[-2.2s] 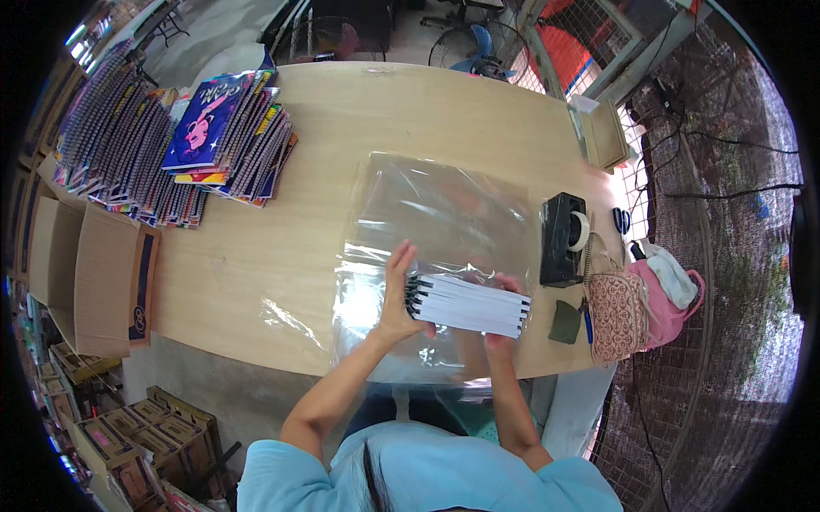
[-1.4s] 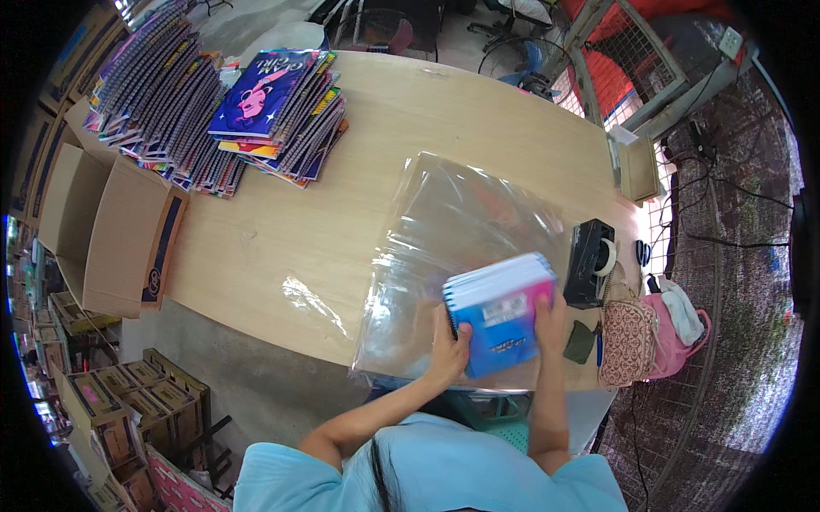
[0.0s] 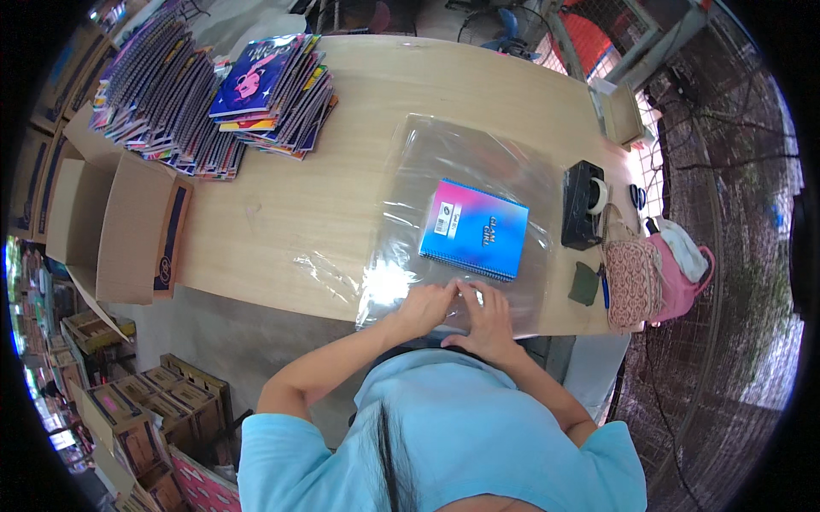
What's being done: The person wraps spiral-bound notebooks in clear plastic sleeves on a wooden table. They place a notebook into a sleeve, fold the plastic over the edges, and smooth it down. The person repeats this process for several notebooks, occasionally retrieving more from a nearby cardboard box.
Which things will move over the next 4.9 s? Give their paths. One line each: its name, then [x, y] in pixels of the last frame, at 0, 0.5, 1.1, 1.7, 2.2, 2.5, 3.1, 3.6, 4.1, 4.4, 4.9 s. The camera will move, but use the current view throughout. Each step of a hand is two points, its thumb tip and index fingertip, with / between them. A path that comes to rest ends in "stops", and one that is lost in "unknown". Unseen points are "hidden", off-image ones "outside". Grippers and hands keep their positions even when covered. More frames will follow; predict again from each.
left hand: [441, 309]/[449, 293] [447, 289]/[458, 274] [422, 221]/[431, 213] [472, 301]/[493, 268] [474, 298]/[489, 262] [478, 287]/[478, 249] [476, 279]/[481, 246] [478, 275]/[486, 244] [473, 293]/[487, 248] [469, 288]/[477, 238] [479, 279]/[475, 226]
right hand: [455, 325]/[463, 284] [467, 299]/[481, 268] [512, 267]/[518, 244] [532, 206]/[537, 202] [478, 182]/[481, 185] [492, 171]/[491, 166] [480, 188]/[477, 165] [485, 186]/[483, 182] [479, 224]/[473, 216] [477, 232]/[475, 226] [469, 234]/[472, 234]

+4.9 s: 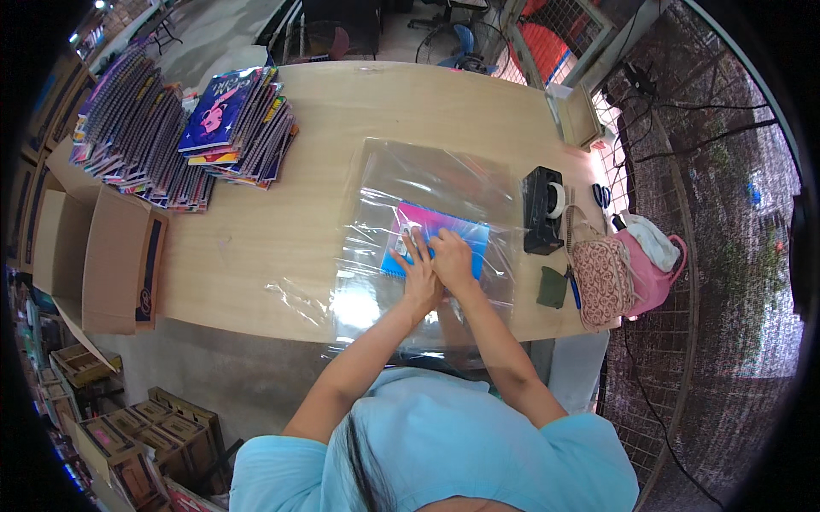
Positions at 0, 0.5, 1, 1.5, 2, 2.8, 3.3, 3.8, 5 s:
stack of spiral notebooks with blue and pink back cover: [436, 244] [439, 245] [438, 247] [436, 248] [431, 250] [424, 252] [454, 229] [438, 255] [431, 262]
clear plastic wrapping sheet: [433, 246] [436, 247] [436, 248] [437, 248] [432, 250] [420, 254] [449, 229] [436, 253] [429, 264]
left hand: [445, 292]/[437, 241] [414, 286]/[425, 243] [414, 285]/[424, 243] [415, 290]/[421, 245] [414, 290]/[419, 246] [374, 284]/[363, 271] [457, 282]/[397, 252] [432, 289]/[385, 262] [398, 310]/[442, 268]
right hand: [431, 249]/[433, 249] [422, 286]/[435, 243] [504, 280]/[501, 272] [555, 229]/[555, 237] [506, 239]/[504, 231] [429, 239]/[459, 194] [471, 230]/[482, 202] [444, 306]/[485, 246] [476, 238]/[473, 232]

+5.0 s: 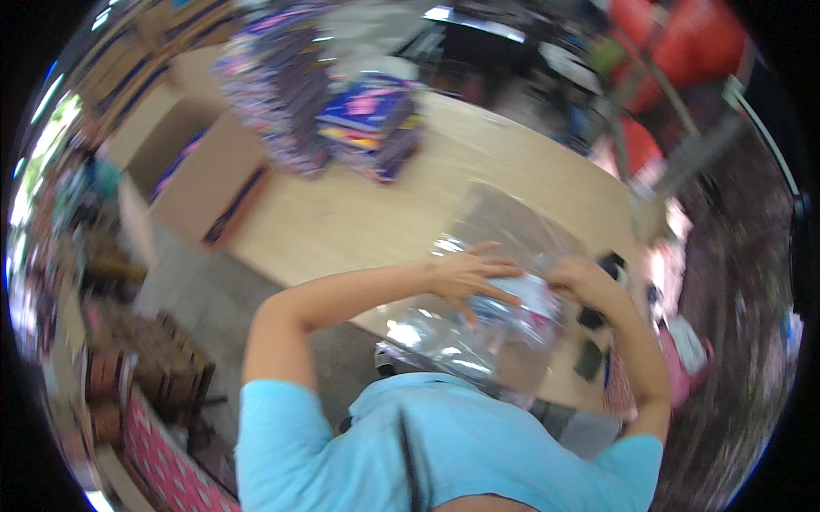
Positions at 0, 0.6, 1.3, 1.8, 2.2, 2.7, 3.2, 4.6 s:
left hand: [469, 331]/[521, 307] [478, 338]/[535, 321] [483, 340]/[521, 307] [479, 340]/[519, 306] [482, 340]/[524, 309] [533, 305]/[548, 278] [506, 306]/[519, 247] [514, 300]/[520, 261]
right hand: [556, 294]/[555, 289] [525, 296]/[559, 241] [615, 299]/[618, 303] [597, 334]/[592, 334] [547, 295]/[577, 246] [553, 321]/[584, 277] [546, 330]/[563, 311] [543, 304]/[545, 291]

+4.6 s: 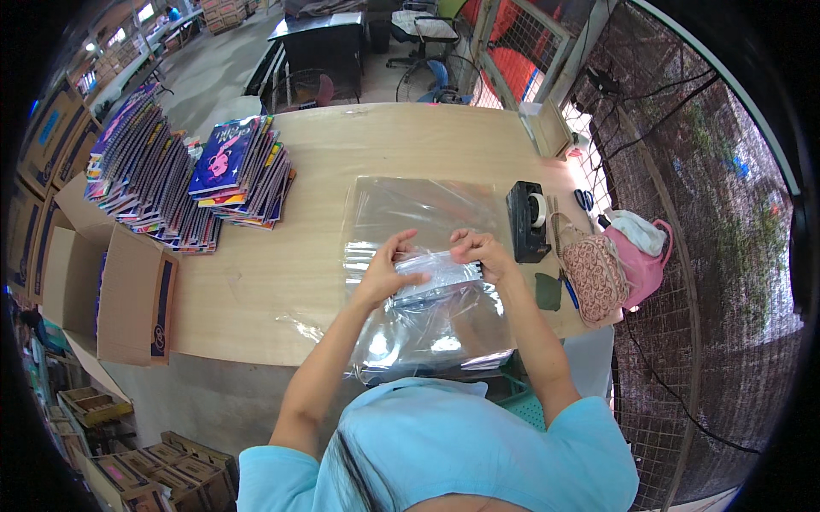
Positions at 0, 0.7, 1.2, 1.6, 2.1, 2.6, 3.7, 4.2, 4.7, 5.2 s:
stack of spiral notebooks with blue and pink back cover: [436, 276] [433, 277] [442, 271] [439, 272] [441, 271] [458, 282] [434, 288] [441, 284] [434, 283] [438, 291]
clear plastic wrapping sheet: [436, 276] [433, 279] [442, 272] [439, 273] [441, 273] [463, 282] [437, 286] [441, 284] [434, 283] [439, 289]
left hand: [427, 279]/[416, 240] [415, 283]/[419, 271] [433, 292]/[433, 256] [431, 292]/[431, 255] [435, 292]/[432, 255] [428, 295]/[401, 243] [392, 312]/[408, 289] [376, 300]/[429, 293] [403, 313]/[445, 301] [413, 334]/[438, 293]
right hand: [459, 267]/[454, 254] [444, 303]/[437, 295] [545, 237]/[548, 238] [539, 258]/[537, 264] [448, 291]/[447, 304] [450, 313]/[436, 296] [477, 271]/[488, 256] [485, 282]/[478, 275] [434, 287]/[442, 245] [432, 273]/[452, 220]

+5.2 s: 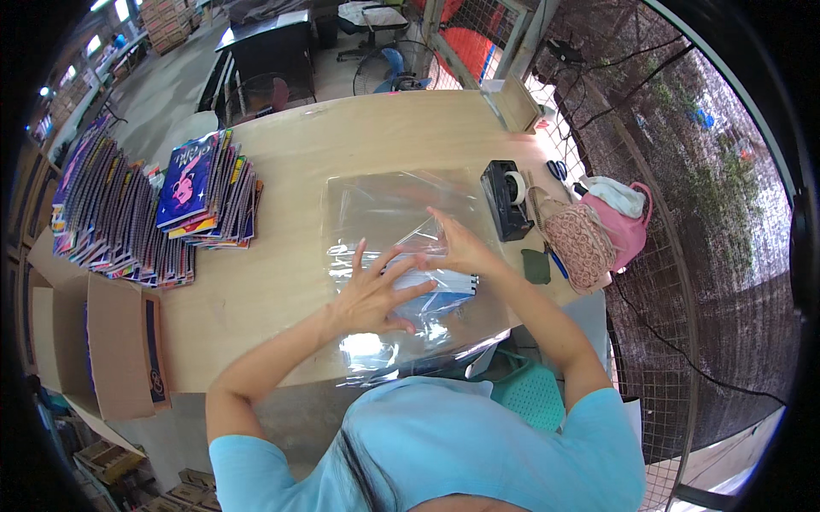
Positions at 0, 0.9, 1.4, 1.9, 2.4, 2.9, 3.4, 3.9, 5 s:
stack of spiral notebooks with blue and pink back cover: [430, 284] [429, 281] [427, 276] [430, 284] [425, 272] [428, 281] [422, 272] [427, 275] [433, 260]
clear plastic wrapping sheet: [430, 282] [429, 277] [427, 276] [430, 284] [424, 269] [423, 270] [421, 272] [425, 275] [428, 261]
left hand: [414, 332]/[432, 287] [399, 335]/[430, 292] [401, 325]/[432, 291] [408, 277]/[399, 225] [405, 269]/[388, 272] [410, 280]/[393, 271] [402, 272]/[404, 271] [407, 281]/[412, 244] [419, 282]/[417, 242]
right hand: [420, 267]/[431, 208] [507, 245]/[500, 246] [426, 268]/[431, 196] [513, 267]/[521, 239] [476, 239]/[482, 228] [442, 269]/[441, 242] [434, 280]/[430, 275] [432, 299]/[424, 294] [502, 239]/[499, 242]

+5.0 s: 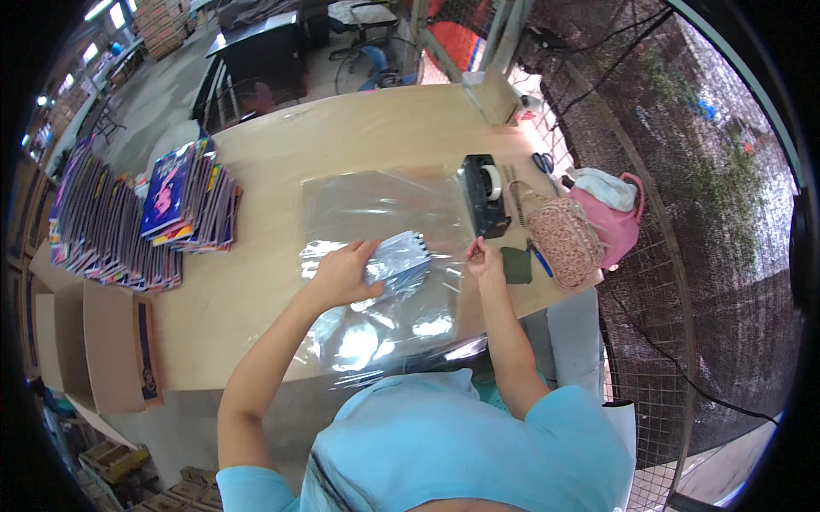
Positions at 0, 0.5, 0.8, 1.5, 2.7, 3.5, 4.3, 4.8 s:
stack of spiral notebooks with blue and pink back cover: [389, 264] [391, 263] [386, 285] [37, 332] hidden hidden hidden hidden
clear plastic wrapping sheet: [389, 264] [392, 262] [388, 284] [42, 312] hidden hidden hidden hidden
stack of spiral notebooks with purple Glam Girl cover: [168, 191] [168, 191] [168, 191] [168, 191] [168, 191] [182, 179] [282, 302] [399, 264]
left hand: [379, 286]/[377, 245] [390, 287]/[379, 245] [411, 348]/[425, 321] [112, 401]/[93, 412] [115, 279]/[119, 257] [175, 180]/[179, 185] [287, 328]/[282, 289] [395, 297]/[356, 236]
right hand: [481, 237]/[478, 240] [401, 286]/[411, 294] [431, 273]/[406, 288] [53, 312]/[28, 272] [121, 155]/[128, 142] [198, 175]/[203, 181] [344, 295]/[349, 252] [423, 287]/[443, 223]

